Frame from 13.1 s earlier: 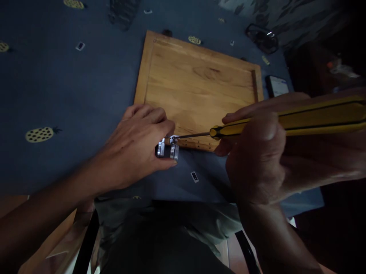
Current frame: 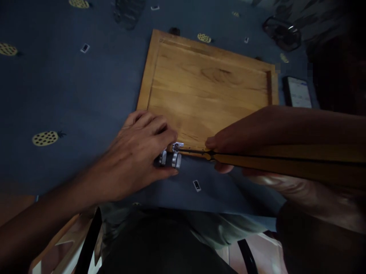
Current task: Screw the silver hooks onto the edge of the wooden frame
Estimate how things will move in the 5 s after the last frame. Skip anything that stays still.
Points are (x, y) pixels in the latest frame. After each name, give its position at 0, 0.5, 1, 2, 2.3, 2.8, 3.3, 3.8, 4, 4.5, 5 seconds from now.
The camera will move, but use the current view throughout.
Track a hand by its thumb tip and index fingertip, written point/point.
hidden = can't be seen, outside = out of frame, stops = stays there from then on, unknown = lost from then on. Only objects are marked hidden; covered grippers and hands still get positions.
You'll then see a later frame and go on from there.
yellow and black screwdriver: (254, 160) hidden hidden (261, 153) (262, 140) hidden (269, 147) hidden (279, 142) (313, 148) (269, 141)

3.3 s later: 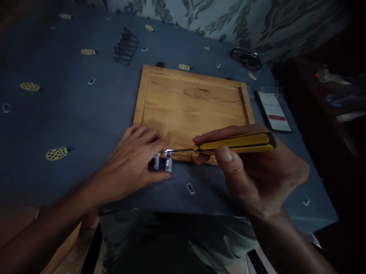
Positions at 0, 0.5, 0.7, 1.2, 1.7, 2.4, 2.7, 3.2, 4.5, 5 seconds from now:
yellow and black screwdriver: (221, 145) (242, 134) (228, 142) (241, 144) (220, 142) (213, 142) (212, 137) (212, 141) (242, 138) (224, 143)
right hand: (203, 149)/(205, 139) (216, 136)/(217, 130) (208, 142)/(210, 140) (223, 141)/(218, 138) (208, 140)/(202, 138) (180, 150)/(193, 138) (189, 150)/(193, 139) (174, 152)/(193, 142) (210, 138)/(213, 136) (200, 147)/(204, 145)

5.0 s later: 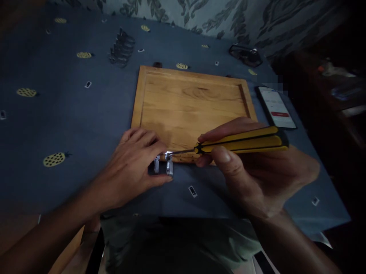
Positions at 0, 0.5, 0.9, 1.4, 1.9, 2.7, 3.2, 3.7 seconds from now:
yellow and black screwdriver: (225, 145) (215, 143) (213, 144) (210, 151) (257, 150) (219, 156) (215, 160) (245, 158)
right hand: (200, 150)/(204, 148) (187, 147)/(193, 149) (184, 144)/(188, 147) (182, 152)/(183, 149) (235, 143)/(236, 141) (190, 156)/(189, 154) (182, 155)/(185, 157) (218, 147)/(217, 151)

